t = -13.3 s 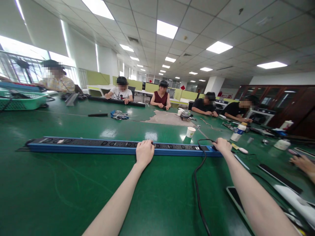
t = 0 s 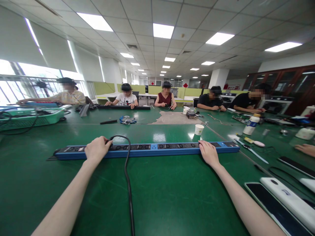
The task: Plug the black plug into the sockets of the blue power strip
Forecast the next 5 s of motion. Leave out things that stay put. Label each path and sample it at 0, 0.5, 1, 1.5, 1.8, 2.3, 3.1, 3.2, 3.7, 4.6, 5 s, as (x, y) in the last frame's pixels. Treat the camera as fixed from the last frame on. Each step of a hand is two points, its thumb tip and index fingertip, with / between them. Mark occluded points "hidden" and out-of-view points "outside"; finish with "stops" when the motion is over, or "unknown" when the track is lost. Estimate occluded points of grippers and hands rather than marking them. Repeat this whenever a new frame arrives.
black plug with power cord: (107, 142) (108, 143) (109, 142) (114, 142) (113, 144) (113, 139) (128, 136) (127, 137) (128, 142) (132, 145) (132, 145)
left hand: (113, 140)/(107, 142) (114, 141)/(109, 142) (114, 140)/(109, 142) (116, 141)/(115, 140) (113, 145)/(114, 142) (114, 133)/(114, 136) (132, 140)/(131, 136) (131, 141)/(130, 136) (127, 148)/(128, 143) (133, 145)/(131, 147) (134, 145)/(131, 145)

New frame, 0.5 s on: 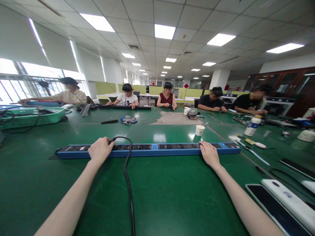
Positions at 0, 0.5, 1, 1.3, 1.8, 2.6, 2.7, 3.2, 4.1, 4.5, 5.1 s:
black plug with power cord: (110, 142) (110, 141) (115, 142) (114, 144) (114, 138) (129, 136) (128, 137) (129, 142) (133, 145) (133, 145) (130, 134)
left hand: (116, 141)/(110, 142) (116, 139)/(111, 141) (117, 141)/(116, 140) (115, 144)/(115, 142) (115, 132)/(115, 136) (133, 140)/(132, 136) (132, 141)/(131, 136) (128, 148)/(129, 143) (134, 146)/(132, 147) (135, 145)/(133, 145) (132, 135)/(129, 133)

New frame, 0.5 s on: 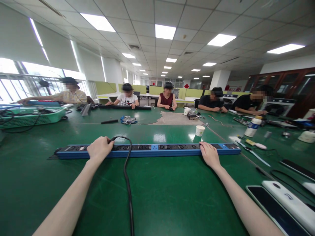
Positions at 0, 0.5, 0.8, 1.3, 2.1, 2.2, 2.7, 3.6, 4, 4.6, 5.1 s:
black plug with power cord: (110, 142) (115, 142) (114, 144) (114, 139) (129, 136) (128, 137) (128, 142) (132, 146) (133, 145) (130, 134) (153, 142)
left hand: (115, 140)/(110, 142) (117, 141)/(116, 140) (114, 145)/(114, 142) (115, 133)/(114, 136) (133, 140)/(131, 136) (132, 141)/(131, 137) (127, 148)/(128, 143) (133, 146)/(132, 148) (134, 146)/(132, 145) (131, 135)/(128, 134) (154, 143)/(153, 142)

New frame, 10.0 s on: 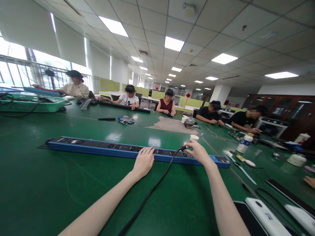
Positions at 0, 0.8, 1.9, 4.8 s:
black plug with power cord: (185, 148) (181, 149) (178, 148) hidden
right hand: (186, 150)/(184, 148) (181, 145)/(182, 148) (179, 147)/(179, 146) unknown

